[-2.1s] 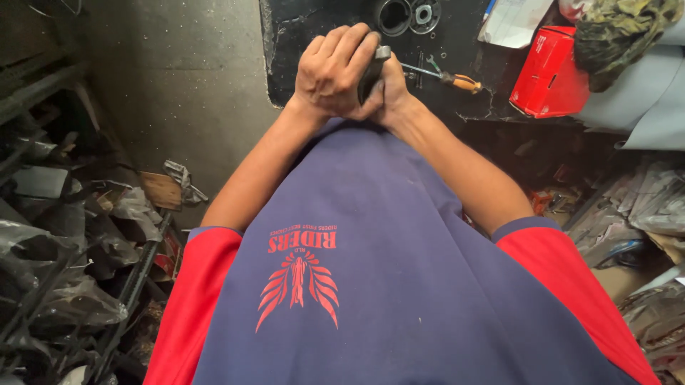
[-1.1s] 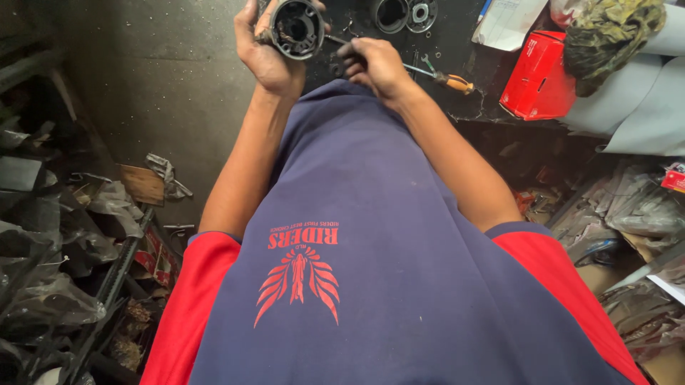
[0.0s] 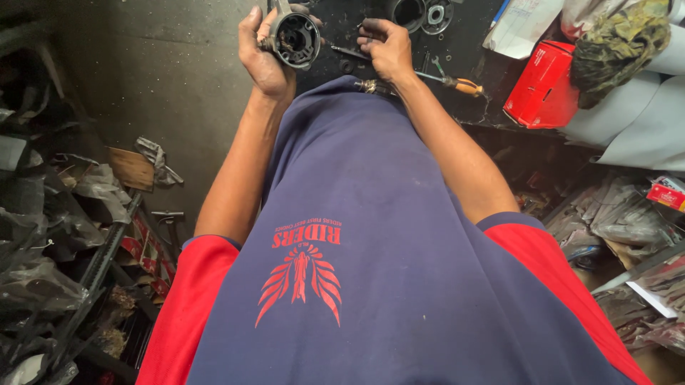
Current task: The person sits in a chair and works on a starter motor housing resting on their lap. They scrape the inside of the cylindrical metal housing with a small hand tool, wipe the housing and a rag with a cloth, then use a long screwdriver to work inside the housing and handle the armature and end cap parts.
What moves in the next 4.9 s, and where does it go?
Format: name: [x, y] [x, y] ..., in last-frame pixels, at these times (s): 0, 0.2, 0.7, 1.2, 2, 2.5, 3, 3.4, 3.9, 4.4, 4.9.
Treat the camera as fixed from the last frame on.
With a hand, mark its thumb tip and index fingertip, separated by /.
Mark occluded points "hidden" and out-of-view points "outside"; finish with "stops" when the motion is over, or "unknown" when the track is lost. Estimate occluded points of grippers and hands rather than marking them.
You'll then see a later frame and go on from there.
cylindrical metal starter motor housing: [294, 37] [294, 38] [300, 40] [333, 60] [345, 60] [342, 61] [345, 62] [345, 66] [347, 72] [353, 79] [352, 69]
left hand: [250, 10]/[306, 11] [248, 9]/[303, 11] [248, 3]/[316, 15] outside/[358, 41] outside/[362, 47] outside/[357, 48] outside/[358, 52] outside/[357, 57] outside/[371, 65] [332, 1]/[381, 65] [314, 6]/[368, 57]
right hand: [369, 43]/[365, 21] [368, 45]/[365, 21] [375, 39]/[366, 19] [386, 43]/[386, 26] [359, 59]/[359, 48] [356, 86]/[347, 72] [353, 94]/[352, 81] [358, 102]/[353, 84] [360, 100]/[360, 89] [361, 113]/[360, 96] [360, 102]/[359, 89]

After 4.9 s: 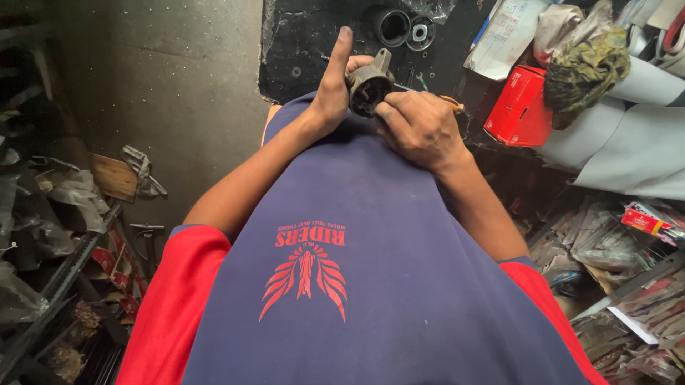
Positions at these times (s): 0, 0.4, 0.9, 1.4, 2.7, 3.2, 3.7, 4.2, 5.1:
cylindrical metal starter motor housing: [369, 91] [373, 89] [367, 75] [361, 73] [352, 100] [357, 116] [356, 113] [358, 109] [362, 110]
long screwdriver with orange handle: [407, 89] [407, 89] [409, 82] hidden [536, 66] [526, 81] [522, 90] [525, 90] [520, 110]
left hand: [343, 34]/[383, 82] [338, 24]/[389, 80] [324, 16]/[390, 66] [316, 12]/[383, 63] [335, 31]/[376, 98] [339, 38]/[383, 87] [340, 37]/[381, 73] [345, 33]/[382, 102] [345, 37]/[387, 67]
right hand: [379, 118]/[382, 105] [384, 112]/[387, 106] [411, 88]/[418, 78] [445, 94]/[447, 89] [513, 62]/[551, 47] [486, 78]/[523, 69] [479, 88]/[517, 75] [488, 86]/[527, 72] [462, 104]/[496, 63]

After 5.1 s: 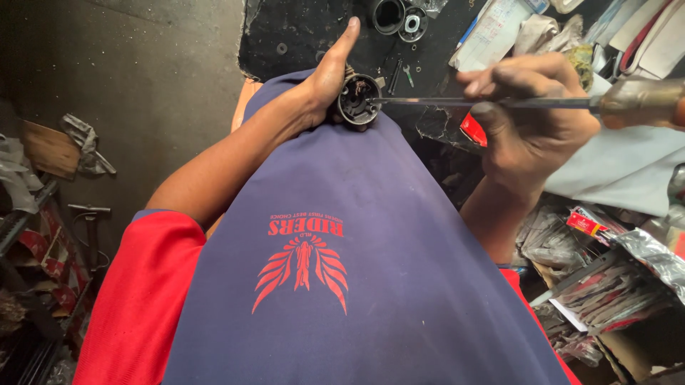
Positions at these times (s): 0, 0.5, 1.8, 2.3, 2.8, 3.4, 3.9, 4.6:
cylindrical metal starter motor housing: [359, 98] [358, 99] [396, 42] [359, 23] [313, 41] [310, 44] [311, 46] [335, 70]
long screwdriver with orange handle: [541, 103] [538, 105] [465, 79] stops
small black brush holder plate: hidden hidden hidden [376, 51] [364, 53] [372, 44] [378, 50] [373, 80]
left hand: [351, 18]/[386, 58] [352, 17]/[388, 52] [412, 52]/[397, 24] outside/[364, 9] outside/[332, 21] outside/[330, 27] outside/[331, 31] [306, 4]/[360, 56]
right hand: [479, 93]/[520, 53] [502, 113]/[517, 65] [409, 35]/[380, 33] [394, 22]/[369, 23] [371, 52]/[360, 42] [382, 41]/[373, 38] [374, 53]/[374, 36] [358, 104]/[377, 56]

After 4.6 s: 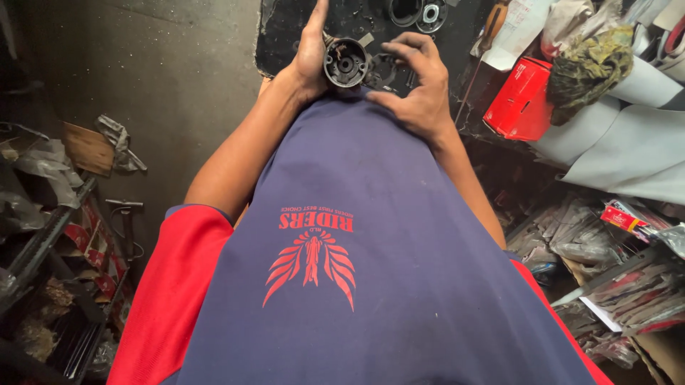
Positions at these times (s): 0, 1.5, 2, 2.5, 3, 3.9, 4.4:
cylindrical metal starter motor housing: [346, 62] [332, 56] [311, 47] [306, 51] [316, 49] stops
small black brush holder plate: [382, 71] [406, 49] [402, 26] outside outside stops
left hand: outside/[371, 47] outside/[353, 55] outside/[332, 44] outside/[326, 45] outside/[332, 48] outside/[333, 50] outside/[337, 50]
right hand: [368, 96]/[386, 46] [385, 69]/[409, 27] unknown

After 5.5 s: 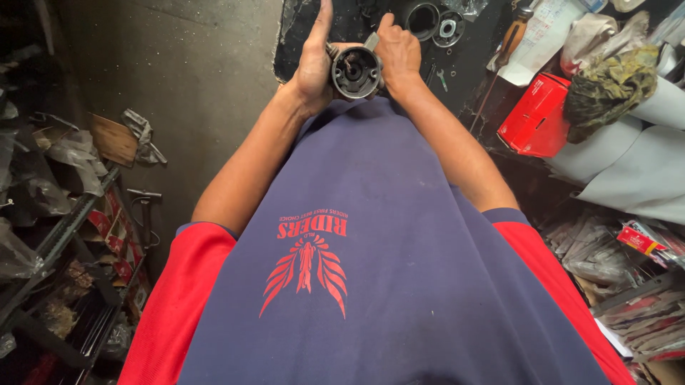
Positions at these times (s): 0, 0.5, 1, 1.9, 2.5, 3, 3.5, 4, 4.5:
cylindrical metal starter motor housing: [355, 72] [355, 73] [340, 56] [334, 55] [339, 39] [337, 31] stops
left hand: outside/[376, 67] outside/[380, 68] outside/[360, 52] [281, 1]/[354, 41] outside/[363, 31] outside/[361, 25] outside/[365, 28] outside/[366, 25] outside/[363, 27]
right hand: [384, 29]/[391, 28] [387, 34]/[394, 15] [401, 50]/[413, 33] [404, 63]/[405, 54] [393, 36]/[399, 34] [395, 32]/[402, 30] [402, 25]/[407, 19] [399, 29]/[402, 24] [395, 27]/[400, 27]

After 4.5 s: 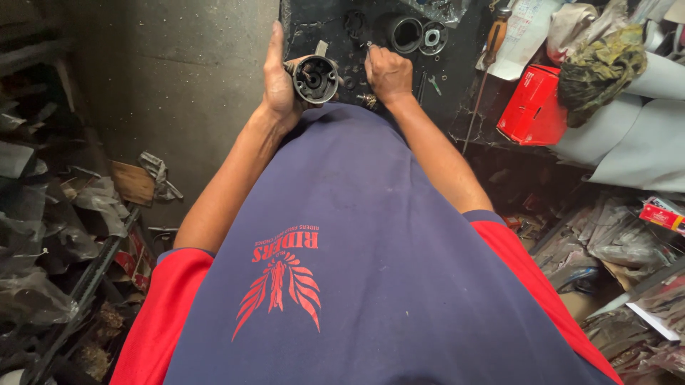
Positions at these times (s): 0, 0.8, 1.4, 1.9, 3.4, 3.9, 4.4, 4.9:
cylindrical metal starter motor housing: [315, 79] [328, 91] [389, 143] [424, 135] [434, 133] [370, 118] [346, 122] [320, 121]
left hand: [271, 25]/[335, 69] [286, 30]/[353, 82] [350, 76]/[418, 137] [378, 75]/[453, 122] [406, 74]/[451, 121] [320, 74]/[390, 103] [292, 79]/[362, 109] [283, 41]/[351, 104]
right hand: [369, 54]/[373, 53] [381, 68]/[385, 61] [449, 110]/[451, 102] [466, 133]/[476, 119] [447, 144]/[446, 134] [443, 80]/[441, 77] [384, 42]/[386, 38] [384, 74]/[388, 63]

